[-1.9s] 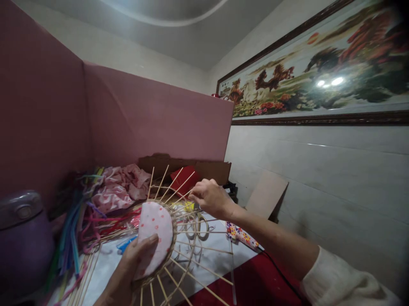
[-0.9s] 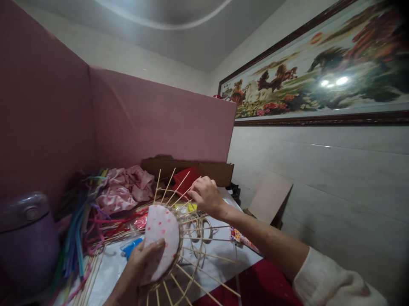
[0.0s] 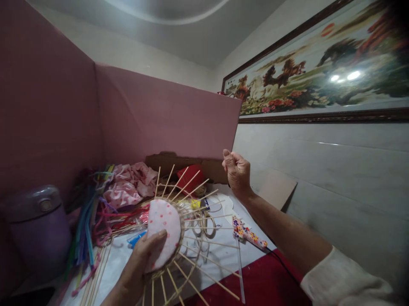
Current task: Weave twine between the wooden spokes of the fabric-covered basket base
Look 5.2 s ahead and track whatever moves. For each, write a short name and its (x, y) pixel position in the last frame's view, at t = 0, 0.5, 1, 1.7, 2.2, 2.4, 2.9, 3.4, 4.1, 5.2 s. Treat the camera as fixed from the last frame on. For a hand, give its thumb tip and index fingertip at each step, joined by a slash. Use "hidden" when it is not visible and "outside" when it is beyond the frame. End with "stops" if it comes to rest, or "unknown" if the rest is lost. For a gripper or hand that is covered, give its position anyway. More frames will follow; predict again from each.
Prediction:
fabric-covered basket base with wooden spokes and twine: (165, 233) (153, 227) (155, 228) (155, 228) (155, 228) (155, 228) (161, 229) (161, 229) (161, 230) (158, 230)
left hand: (170, 235)/(170, 228) (158, 228)/(162, 222) (161, 231)/(167, 222) (161, 230)/(166, 224) (159, 229)/(165, 221) (160, 230)/(165, 222) (162, 233)/(166, 227) stops
right hand: (227, 152)/(228, 168) (228, 184)/(230, 194) (203, 201)/(204, 199) (253, 163)/(255, 172) unknown

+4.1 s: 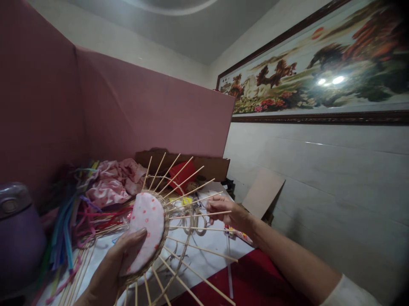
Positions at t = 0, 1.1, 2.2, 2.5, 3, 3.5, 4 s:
left hand: (149, 233)/(152, 224) (146, 233)/(152, 226) (147, 233)/(151, 226) (150, 232)/(153, 223) (156, 231)/(158, 223) (156, 233)/(159, 226) (158, 236)/(159, 232)
right hand: (210, 204)/(210, 208) (215, 216)/(217, 220) (203, 220)/(197, 210) (216, 199)/(216, 194) (220, 183)/(221, 179) (218, 176)/(217, 174) (203, 190)/(206, 189)

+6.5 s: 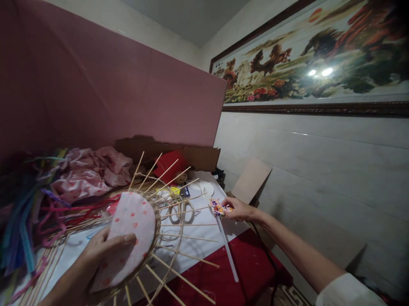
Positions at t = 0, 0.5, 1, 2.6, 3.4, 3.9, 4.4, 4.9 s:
fabric-covered basket base with wooden spokes and twine: (132, 237) (132, 237) (132, 237) (140, 243) stops
floral-patterned hot glue gun: (220, 208) (224, 202) (222, 203) (209, 198) (211, 195) (211, 195) (213, 205) (212, 206)
left hand: (138, 231)/(134, 234) (140, 232)/(135, 236) (141, 233)/(137, 237) (147, 240)/(144, 236) stops
right hand: (225, 217)/(222, 208) (223, 204)/(220, 204) (223, 212)/(224, 204) (204, 209)/(222, 221) (207, 206)/(226, 219) (208, 206)/(226, 219) (208, 219)/(228, 225) (207, 219)/(229, 223)

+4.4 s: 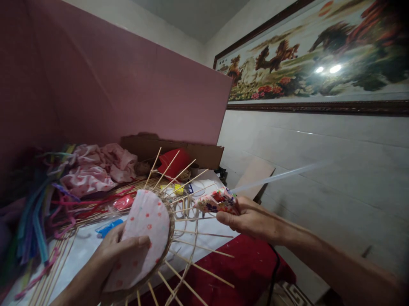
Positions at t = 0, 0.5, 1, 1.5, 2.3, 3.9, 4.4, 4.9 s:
floral-patterned hot glue gun: (219, 202) (217, 203) (218, 203) (218, 203) (218, 202) (237, 180) (227, 206) (222, 214)
right hand: (215, 215)/(234, 222) (214, 215)/(235, 220) (214, 215)/(236, 219) (214, 215)/(236, 219) (214, 215)/(236, 220) (235, 191)/(229, 200) (231, 210)/(226, 206) (215, 196)/(210, 189)

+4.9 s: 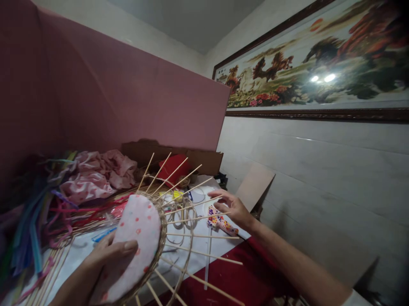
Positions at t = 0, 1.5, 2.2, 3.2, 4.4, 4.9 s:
fabric-covered basket base with wooden spokes and twine: (136, 241) (140, 247) (141, 248) hidden hidden (143, 248)
left hand: (143, 241)/(143, 232) (148, 242)/(143, 241) (150, 242)/(152, 235) unknown
right hand: (214, 203)/(208, 196) (194, 208)/(198, 208) (190, 210)/(195, 212) (191, 218)/(195, 217) stops

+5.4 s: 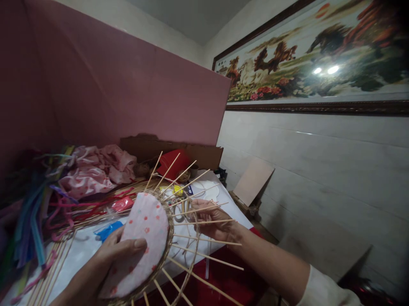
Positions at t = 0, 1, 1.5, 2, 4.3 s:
fabric-covered basket base with wooden spokes and twine: (144, 241) (144, 240) (144, 241) (134, 238) (126, 236)
right hand: (192, 209)/(196, 209) (192, 210)/(195, 209) (191, 209)/(191, 211) (198, 223)/(189, 212) (193, 204)/(195, 209)

